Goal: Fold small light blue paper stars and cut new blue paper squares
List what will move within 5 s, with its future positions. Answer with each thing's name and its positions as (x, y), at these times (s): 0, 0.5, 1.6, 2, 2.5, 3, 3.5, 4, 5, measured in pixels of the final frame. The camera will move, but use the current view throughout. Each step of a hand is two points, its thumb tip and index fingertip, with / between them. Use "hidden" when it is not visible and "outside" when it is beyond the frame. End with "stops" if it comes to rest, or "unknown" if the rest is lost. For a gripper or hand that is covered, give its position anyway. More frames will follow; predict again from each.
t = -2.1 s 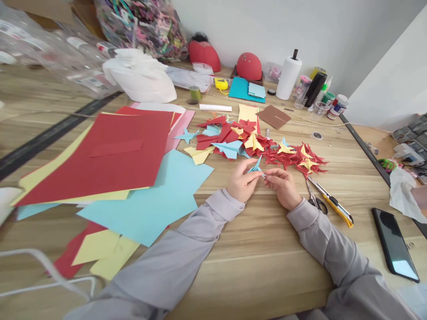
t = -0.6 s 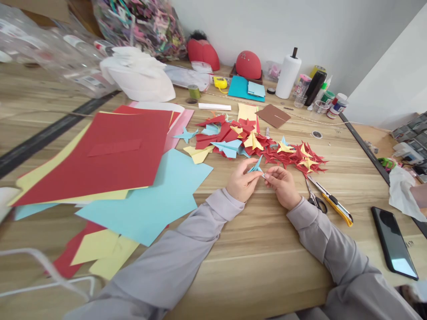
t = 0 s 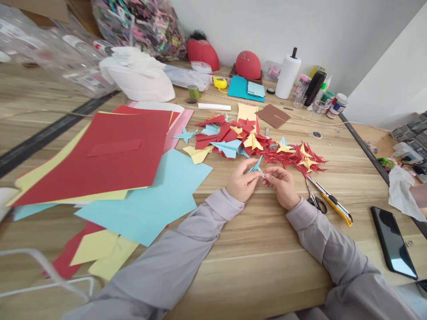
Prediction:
left hand: (259, 174)/(264, 175) (259, 174)/(264, 175) (259, 173)/(263, 174) (265, 178)/(265, 173) (264, 177)/(265, 172) (262, 176)/(266, 171) (260, 175)/(264, 172) (262, 175)/(266, 173) (265, 177)/(250, 168)
right hand: (265, 175)/(267, 172) (267, 173)/(267, 171) (267, 175)/(267, 172) (266, 178)/(268, 173) (263, 180)/(266, 177) (263, 179)/(263, 180) (262, 177)/(264, 179) (263, 178)/(267, 178) (259, 181)/(263, 177)

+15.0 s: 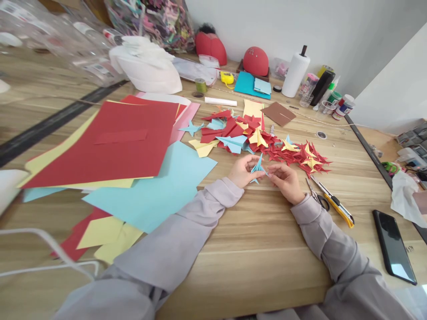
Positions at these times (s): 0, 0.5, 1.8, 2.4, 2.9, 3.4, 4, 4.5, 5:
right hand: (267, 175)/(268, 170) (266, 175)/(269, 175) (266, 179)/(270, 173) (265, 178)/(269, 169) (265, 178)/(268, 170) (265, 176)/(268, 170) (264, 176)/(266, 176) stops

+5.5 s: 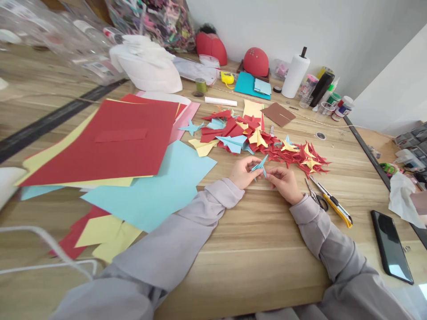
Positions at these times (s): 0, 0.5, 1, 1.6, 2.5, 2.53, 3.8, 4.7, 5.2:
left hand: (267, 172)/(262, 164) (267, 169)/(261, 162) (266, 169)/(261, 162) (267, 169)/(263, 162) (266, 170)/(262, 162) (267, 171)/(263, 162) (264, 162)/(258, 165) (268, 172)/(266, 167) (269, 173)/(267, 166)
right hand: (264, 175)/(266, 176) (266, 174)/(267, 174) (268, 170)/(270, 176) (271, 170)/(271, 173) (261, 175)/(266, 182) (261, 176)/(265, 182) (265, 173)/(269, 174) (271, 171)/(269, 172) (272, 171)/(271, 173)

